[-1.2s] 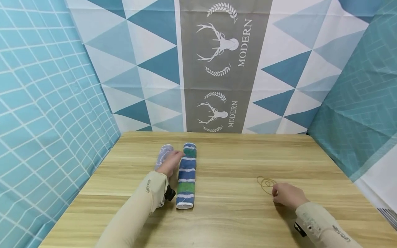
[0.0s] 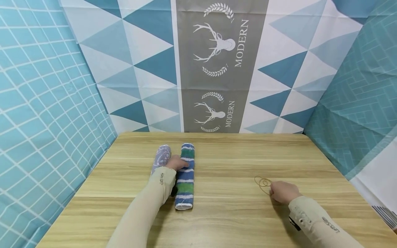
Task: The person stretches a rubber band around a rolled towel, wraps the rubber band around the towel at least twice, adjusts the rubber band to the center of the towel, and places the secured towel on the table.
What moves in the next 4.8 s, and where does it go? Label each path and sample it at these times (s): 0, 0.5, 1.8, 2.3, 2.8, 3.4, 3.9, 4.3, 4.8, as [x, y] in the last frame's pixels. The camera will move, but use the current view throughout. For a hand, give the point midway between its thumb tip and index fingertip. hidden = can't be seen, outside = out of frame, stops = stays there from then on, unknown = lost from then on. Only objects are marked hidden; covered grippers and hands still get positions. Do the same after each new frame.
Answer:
blue and green striped rolled towel: [185, 175] [187, 175] [195, 161] [197, 160] [200, 160] [204, 166] [208, 168] [209, 172] [210, 171]
thin yellow rubber band: [266, 187] [265, 187] [266, 186] [263, 182] [262, 182] [263, 173] [255, 166] [248, 161] [241, 161]
left hand: [181, 166] [184, 164] [193, 149] [196, 150] [202, 149] [206, 157] [210, 160] [212, 165] [212, 165]
right hand: [275, 198] [272, 197] [271, 193] [268, 187] [265, 180] [265, 170] [255, 161] [248, 157] [241, 160]

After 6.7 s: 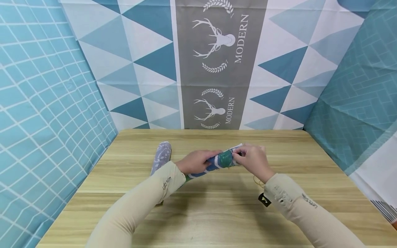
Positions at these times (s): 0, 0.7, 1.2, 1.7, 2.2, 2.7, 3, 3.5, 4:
blue and green striped rolled towel: [212, 164] [209, 163] [208, 168] [208, 171] [207, 167] [206, 167] [205, 167] [200, 165] [193, 161]
thin yellow rubber band: [231, 156] [228, 151] [224, 152] [223, 152] [224, 150] [222, 150] [221, 149] [220, 148] [216, 149]
left hand: [214, 158] [211, 150] [208, 158] [213, 158] [214, 150] [212, 148] [208, 145] [202, 141] [192, 138]
right hand: [231, 157] [229, 161] [226, 160] [225, 159] [227, 158] [225, 160] [224, 163] [228, 159] [231, 160]

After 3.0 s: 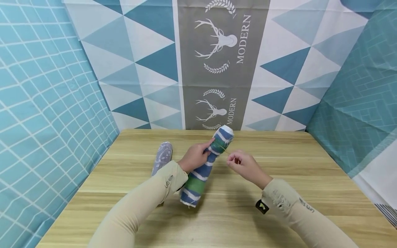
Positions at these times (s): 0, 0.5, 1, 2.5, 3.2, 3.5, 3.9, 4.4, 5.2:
blue and green striped rolled towel: [206, 167] [201, 165] [194, 162] [201, 169] [200, 171] [198, 171] [195, 171] [198, 172] [209, 175]
thin yellow rubber band: [223, 149] [221, 149] [217, 149] [226, 155] [233, 156] [231, 154] [229, 153] [231, 155] [235, 159]
left hand: [209, 145] [203, 142] [193, 139] [207, 147] [206, 149] [203, 148] [201, 148] [205, 150] [218, 153]
right hand: [225, 164] [230, 160] [233, 160] [237, 163] [250, 159] [249, 161] [251, 157] [249, 158] [232, 159]

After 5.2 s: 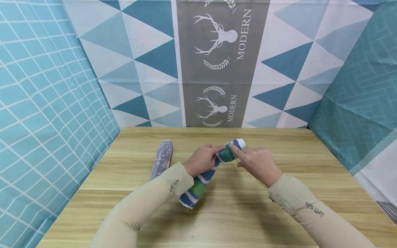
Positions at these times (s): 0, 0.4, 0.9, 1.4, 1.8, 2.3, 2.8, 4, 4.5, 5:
blue and green striped rolled towel: [209, 173] [210, 176] [205, 179] [205, 179] [211, 179] [214, 174] [215, 172] [205, 165] [202, 160] [201, 162]
thin yellow rubber band: [234, 157] [236, 158] [234, 159] [234, 165] [235, 165] [229, 154] [230, 147] [221, 146] stops
left hand: [218, 151] [223, 157] [224, 160] [221, 167] [221, 167] [219, 158] [220, 152] [209, 139] [204, 135] [206, 137]
right hand: [232, 158] [231, 159] [229, 160] [239, 157] [242, 164] [233, 158] [235, 153] [223, 156] [229, 162] [227, 151]

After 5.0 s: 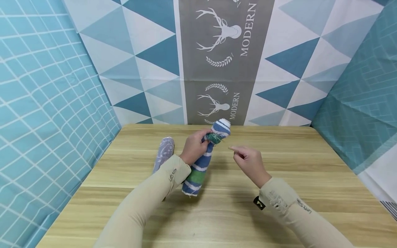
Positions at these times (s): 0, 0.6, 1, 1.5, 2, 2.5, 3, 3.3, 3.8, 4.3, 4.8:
blue and green striped rolled towel: [203, 161] [207, 164] [208, 165] [207, 166] [201, 162] [201, 164] [203, 167] [205, 170] [208, 173] [207, 174] [207, 177]
thin yellow rubber band: [224, 144] [230, 145] [226, 143] [226, 147] [227, 144] [229, 142] [233, 143] [232, 147] [232, 158] [232, 161] [238, 162]
left hand: [208, 136] [213, 141] [214, 140] [213, 141] [206, 137] [207, 140] [211, 144] [216, 146] [223, 158] [223, 162] [229, 161]
right hand: [229, 150] [238, 154] [227, 155] [232, 163] [238, 150] [244, 145] [249, 146] [239, 144] [235, 155] [232, 160] [236, 163]

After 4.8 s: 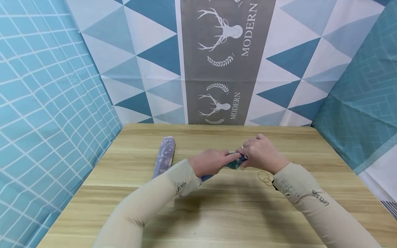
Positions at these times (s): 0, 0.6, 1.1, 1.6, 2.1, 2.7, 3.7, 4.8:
blue and green striped rolled towel: [208, 176] [208, 175] [216, 173] [217, 169] [219, 166] [220, 167] [226, 164] [228, 159]
thin yellow rubber band: [239, 161] [238, 161] [240, 154] [236, 145] [236, 140] [235, 143] [236, 138] [233, 145]
left hand: [230, 161] [227, 162] [228, 153] [225, 146] [226, 145] [226, 147] [230, 142] [226, 139]
right hand: [237, 162] [243, 159] [247, 159] [242, 151] [244, 139] [243, 141] [243, 137] [231, 140]

